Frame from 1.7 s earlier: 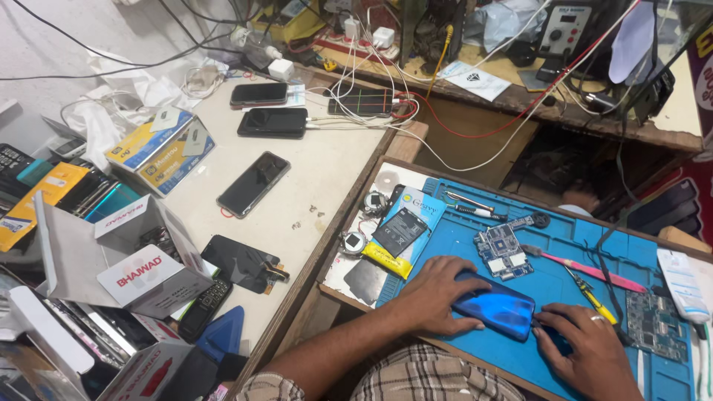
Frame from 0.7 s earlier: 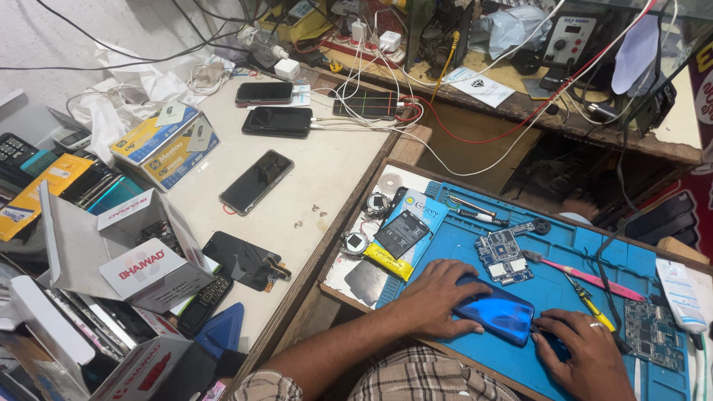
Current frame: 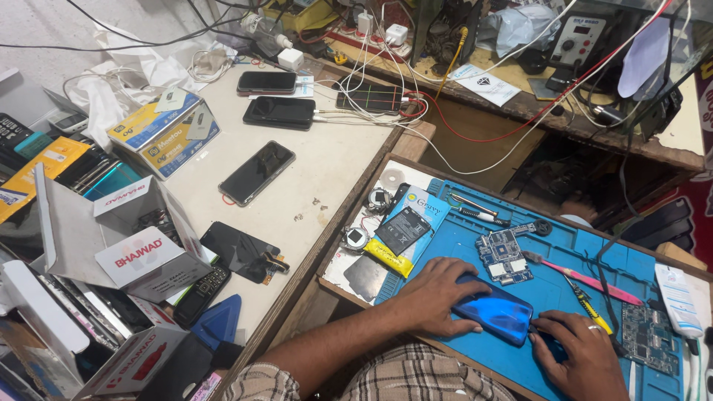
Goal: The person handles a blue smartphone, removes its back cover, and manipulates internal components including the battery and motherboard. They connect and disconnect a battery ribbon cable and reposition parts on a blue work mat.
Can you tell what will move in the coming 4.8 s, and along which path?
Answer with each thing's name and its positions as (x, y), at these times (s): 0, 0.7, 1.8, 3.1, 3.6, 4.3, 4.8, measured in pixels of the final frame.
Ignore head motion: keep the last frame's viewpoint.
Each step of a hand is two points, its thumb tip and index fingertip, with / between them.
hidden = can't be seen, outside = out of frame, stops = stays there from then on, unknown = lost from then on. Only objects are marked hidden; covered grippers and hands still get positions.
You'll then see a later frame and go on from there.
left hand: (476, 334)/(486, 289) (475, 333)/(485, 289) (475, 334)/(487, 293) (489, 332)/(505, 294) (472, 335)/(488, 299) stops
right hand: (530, 339)/(535, 323) (529, 337)/(537, 325) (529, 336)/(535, 321) (548, 341)/(552, 328) (530, 340)/(537, 326) stops

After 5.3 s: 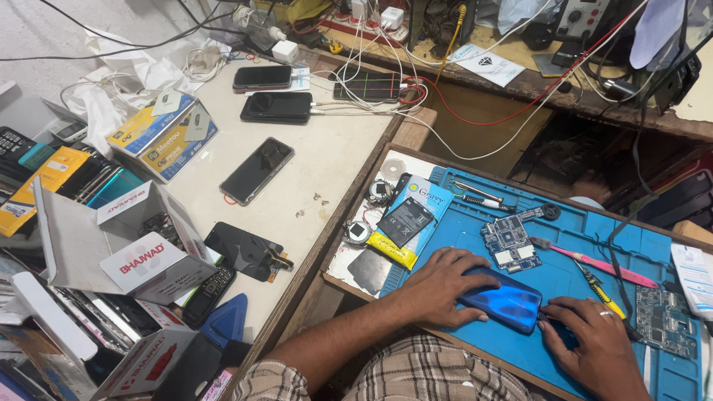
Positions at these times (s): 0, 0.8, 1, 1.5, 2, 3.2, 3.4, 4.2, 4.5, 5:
blue smartphone: (501, 300) (504, 296) (500, 297) (500, 295) (501, 296) (513, 287) (505, 297) (505, 297) (505, 297) (499, 302)
left hand: (482, 323)/(495, 286) (483, 321)/(496, 284) (482, 321)/(495, 283) (482, 321)/(494, 281) (482, 321)/(495, 283) (494, 313)/(507, 275) (489, 318)/(502, 281) (487, 320)/(499, 282) (483, 323)/(499, 286) (477, 324)/(494, 293)
right hand: (539, 328)/(546, 313) (541, 323)/(547, 309) (539, 323)/(546, 308) (538, 321)/(546, 306) (539, 321)/(547, 307) (557, 320)/(559, 306) (549, 326)/(553, 309) (539, 322)/(547, 309) (540, 323)/(548, 309) (536, 327)/(542, 316)

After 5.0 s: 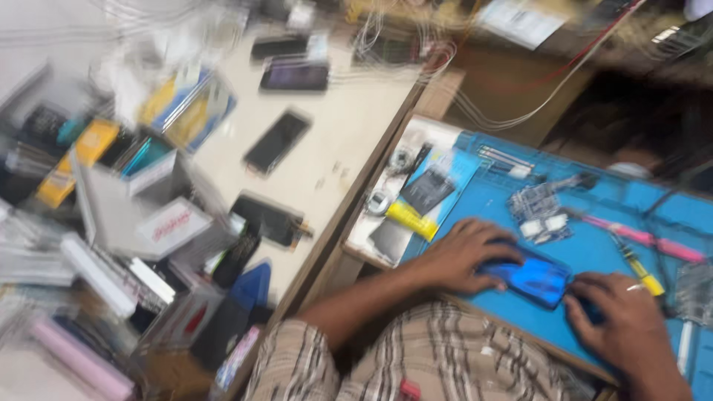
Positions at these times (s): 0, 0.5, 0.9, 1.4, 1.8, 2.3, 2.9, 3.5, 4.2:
blue smartphone: (527, 274) (518, 278) (513, 275) (512, 275) (520, 277) (527, 275) (527, 274) stops
left hand: (502, 296)/(522, 265) (496, 305)/(513, 264) (495, 303)/(511, 269) (492, 305)/(489, 280) (498, 302)/(493, 278) (500, 296)/(493, 269) (502, 295)/(490, 269) (504, 293)/(496, 265) (505, 293)/(502, 266)

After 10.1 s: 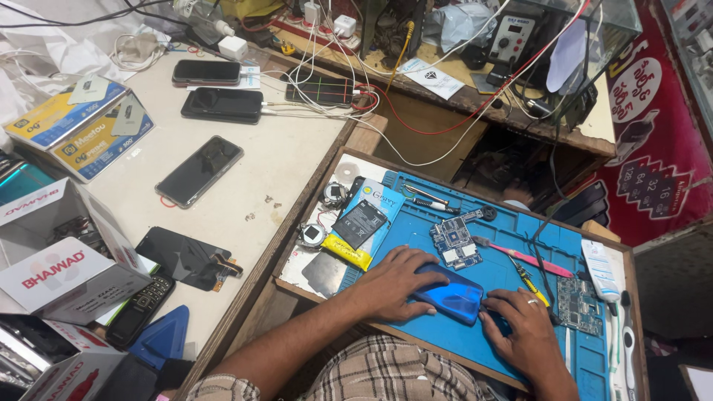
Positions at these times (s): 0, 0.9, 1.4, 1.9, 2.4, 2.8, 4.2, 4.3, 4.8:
left hand: (432, 316)/(445, 280) (442, 317)/(454, 283) (446, 312)/(459, 280) (428, 315)/(445, 281) stops

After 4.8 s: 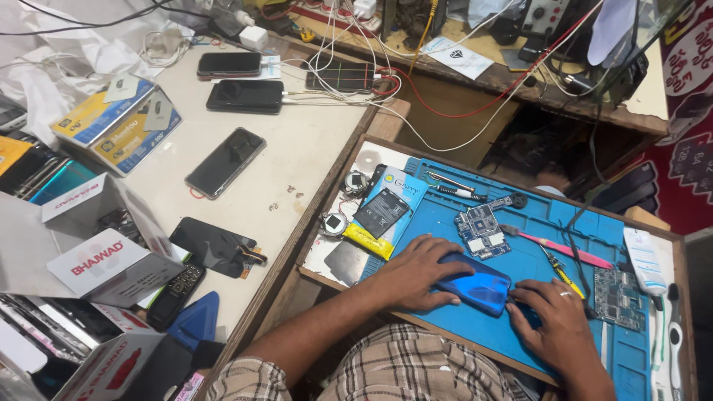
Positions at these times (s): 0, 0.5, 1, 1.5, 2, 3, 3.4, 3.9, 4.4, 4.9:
blue smartphone: (474, 284) (454, 277) (467, 290) (471, 290) (472, 292) (474, 294) (476, 292) (476, 294) (474, 303) (488, 282)
left hand: (454, 307)/(470, 273) (439, 304)/(453, 270) (448, 311)/(463, 277) (451, 312)/(465, 279) (454, 310)/(467, 279) (458, 313)/(464, 283) (459, 315)/(464, 278) (458, 319)/(452, 282) (454, 327)/(460, 288) (470, 304)/(480, 264)
right hand: (516, 313)/(521, 300) (497, 307)/(500, 294) (507, 316)/(511, 302) (506, 316)/(509, 302) (508, 317)/(512, 302) (512, 324)/(515, 311) (512, 325)/(515, 312) (522, 328)/(528, 324) (510, 339)/(518, 320) (515, 326)/(526, 292)

